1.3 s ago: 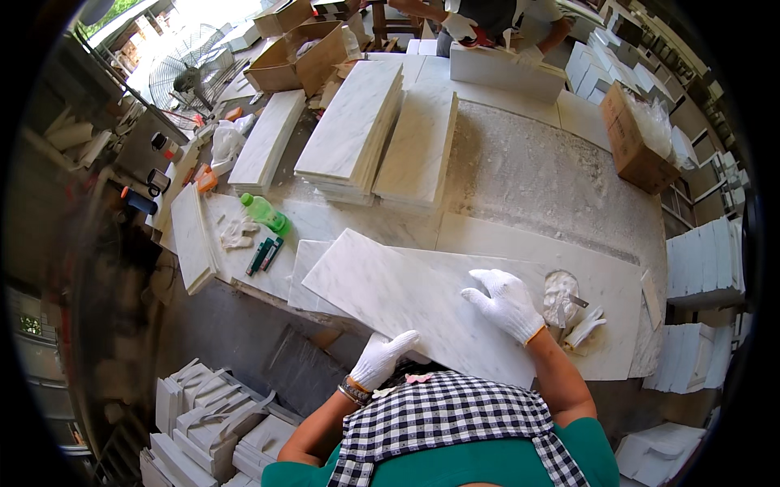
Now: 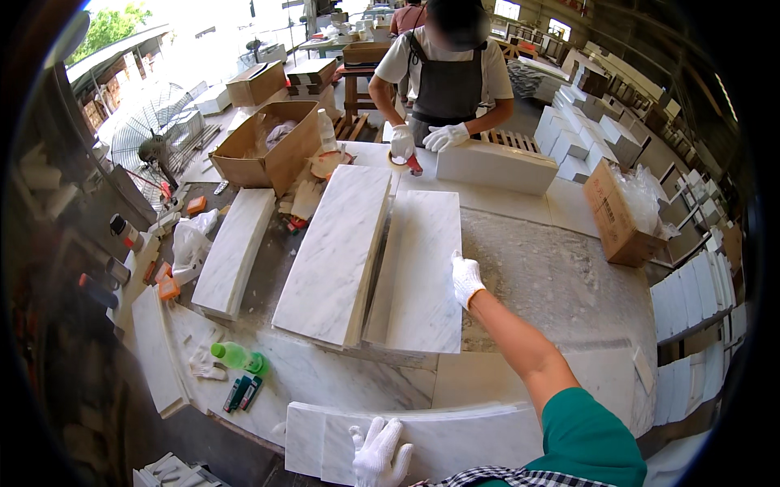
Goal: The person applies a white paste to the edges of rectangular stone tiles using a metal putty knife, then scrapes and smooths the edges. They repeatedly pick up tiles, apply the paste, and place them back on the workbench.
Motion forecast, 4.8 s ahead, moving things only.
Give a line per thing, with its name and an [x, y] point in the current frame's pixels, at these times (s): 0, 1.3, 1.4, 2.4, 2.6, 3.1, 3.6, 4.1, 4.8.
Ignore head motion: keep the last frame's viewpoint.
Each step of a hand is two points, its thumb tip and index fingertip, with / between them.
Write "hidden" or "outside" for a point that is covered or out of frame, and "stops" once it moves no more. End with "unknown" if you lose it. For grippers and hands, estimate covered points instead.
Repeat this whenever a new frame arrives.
white marble tile: [425, 268] [440, 278] stops
left hand: [420, 446]/[414, 422] [527, 473]/[529, 435] [526, 475]/[527, 436] [383, 420]/[355, 391] [379, 424]/[352, 394] unknown
right hand: [483, 254]/[473, 274] [547, 417]/[554, 397] [547, 416]/[554, 397] outside/[407, 455] [492, 427]/[525, 385] outside/[430, 446] [540, 446]/[570, 418] [520, 435]/[543, 408] [511, 455]/[530, 428]

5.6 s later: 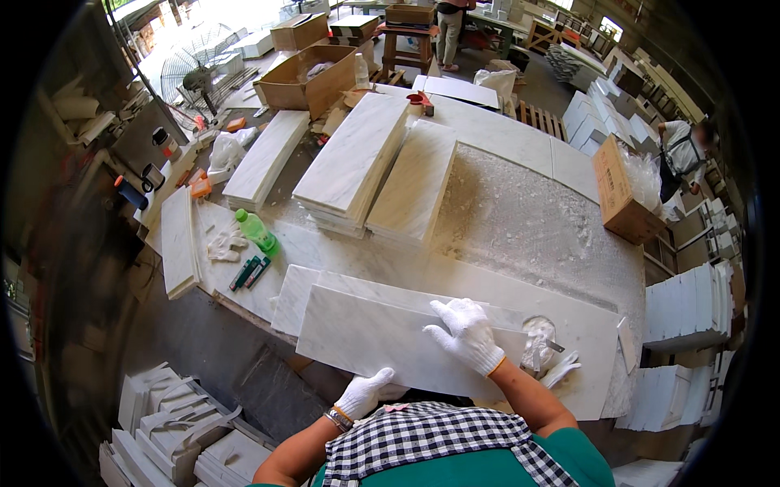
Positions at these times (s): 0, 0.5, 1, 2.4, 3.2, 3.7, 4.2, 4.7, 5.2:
white marble tile: [402, 340] [413, 339] [484, 248] [419, 183] stops
left hand: [398, 361]/[403, 362] [398, 361]/[400, 359] [404, 302]/[390, 274] [395, 308]/[379, 275] [468, 376]/[468, 329] [317, 314]/[291, 292] [349, 304]/[331, 272] [375, 280]/[356, 246] [435, 327]/[425, 287]
right hand: [425, 331]/[433, 302] [423, 315]/[432, 317] [497, 216]/[483, 231] [475, 283]/[486, 261] [489, 311]/[501, 288] [351, 385]/[353, 335] unknown

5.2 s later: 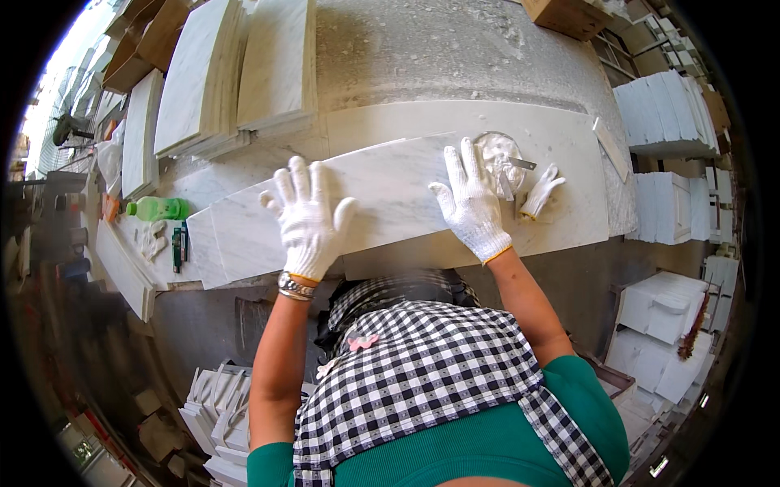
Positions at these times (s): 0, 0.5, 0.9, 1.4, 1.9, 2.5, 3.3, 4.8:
white marble tile: [353, 203] [353, 203] [353, 203] [333, 216] [327, 221] [336, 224] [323, 52] [265, 61]
left hand: [352, 198]/[315, 160] [257, 261]/[213, 247] [281, 294]/[291, 288] [337, 259]/[358, 266] [336, 260]/[356, 264] [329, 259]/[345, 252] [300, 221]/[270, 199] [445, 219]/[411, 162]
right hand: [429, 183]/[448, 143] [438, 172]/[450, 129] [359, 187]/[355, 140] [319, 219]/[305, 181] [328, 208]/[312, 179] [335, 199]/[351, 190] [323, 12]/[330, 34] [414, 159]/[416, 132]

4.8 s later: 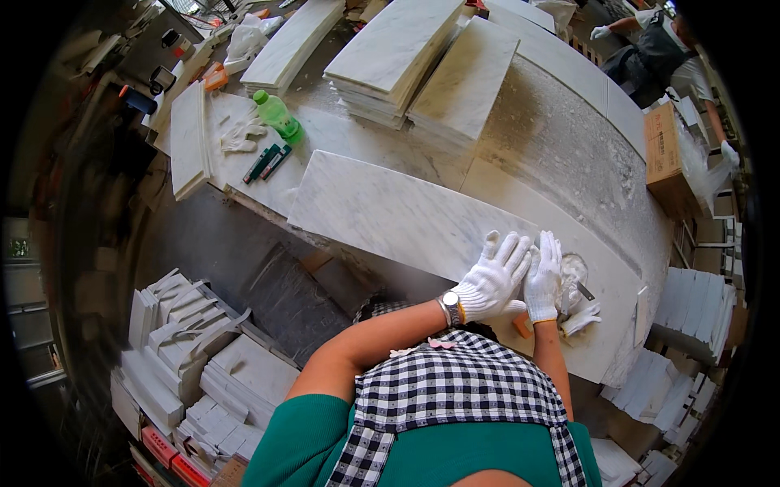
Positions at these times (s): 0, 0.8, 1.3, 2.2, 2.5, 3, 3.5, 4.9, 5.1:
white marble tile: [408, 219] [408, 219] [408, 219] [431, 233] [427, 256] [408, 255] [413, 253] [446, 57] [474, 69]
left hand: [531, 303]/[536, 248] [289, 246]/[270, 237] [302, 251]/[293, 237] [281, 210]/[282, 195] [284, 225]/[281, 209] [399, 272]/[410, 290] [420, 270]/[415, 277] [406, 224]/[404, 196] [415, 223]/[418, 195]
right hand: [531, 244]/[543, 226] [460, 239]/[489, 194] [286, 230]/[286, 181] [495, 235]/[508, 209] [496, 273]/[513, 249] [467, 270]/[479, 241] [438, 254]/[456, 237] [481, 58]/[482, 81] [533, 84]/[534, 102]

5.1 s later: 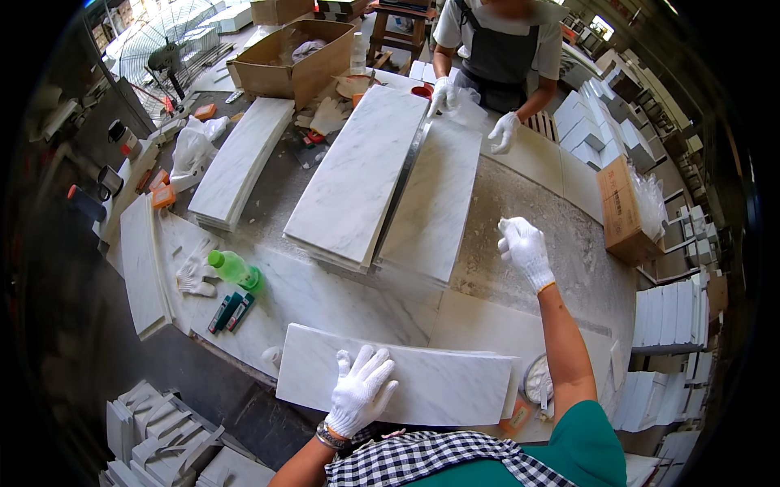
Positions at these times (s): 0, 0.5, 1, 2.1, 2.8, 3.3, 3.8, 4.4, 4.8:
white marble tile: [396, 379] [396, 379] [396, 379] [382, 385] [415, 401] [438, 405] [421, 409] [486, 356] [450, 415]
left hand: [396, 383]/[395, 360] [336, 340]/[296, 310] [455, 397]/[450, 357] [279, 382]/[262, 358] [284, 420]/[271, 405] [377, 391]/[373, 367] [377, 401]/[367, 388] [417, 413]/[418, 397] [439, 434]/[439, 426]
right hand: [499, 213]/[498, 229] [472, 367]/[484, 342] [493, 360]/[498, 338] [405, 412]/[411, 371] [400, 409]/[404, 380] [447, 440]/[445, 445] [425, 426]/[419, 419] [522, 410]/[513, 388] [426, 407]/[435, 389]

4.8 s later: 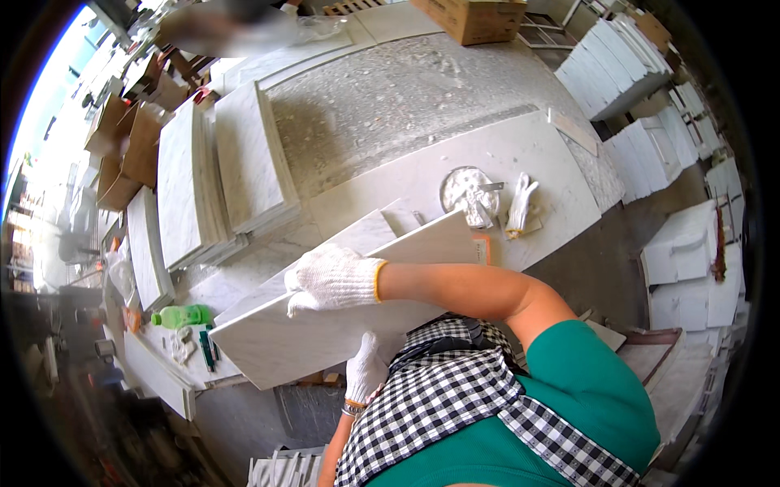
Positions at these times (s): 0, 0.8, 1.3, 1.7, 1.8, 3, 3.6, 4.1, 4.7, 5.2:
white marble tile: [347, 304] [358, 297] [337, 314] [344, 310] [345, 302] [382, 283] [381, 285] [369, 284] [377, 282] [378, 284]
small white lump: [219, 362] [219, 362] [219, 362] [221, 357] [202, 355] [508, 219] [517, 228] [517, 228] hidden hidden
left hand: [371, 328]/[375, 320] [375, 315]/[392, 309] [215, 375]/[236, 361] [217, 332]/[215, 327] [196, 338]/[194, 334] [369, 276]/[356, 245] [373, 280]/[360, 249] [373, 274]/[356, 241] [372, 259]/[348, 267] [370, 264]/[349, 269]
right hand: [290, 312]/[305, 290] [298, 297]/[307, 282] [367, 281]/[359, 273] [366, 276]/[358, 267] [364, 280]/[359, 268] [495, 217]/[500, 211] [514, 239]/[527, 225] [425, 237]/[444, 244] [475, 219]/[486, 213] [489, 224]/[489, 212]

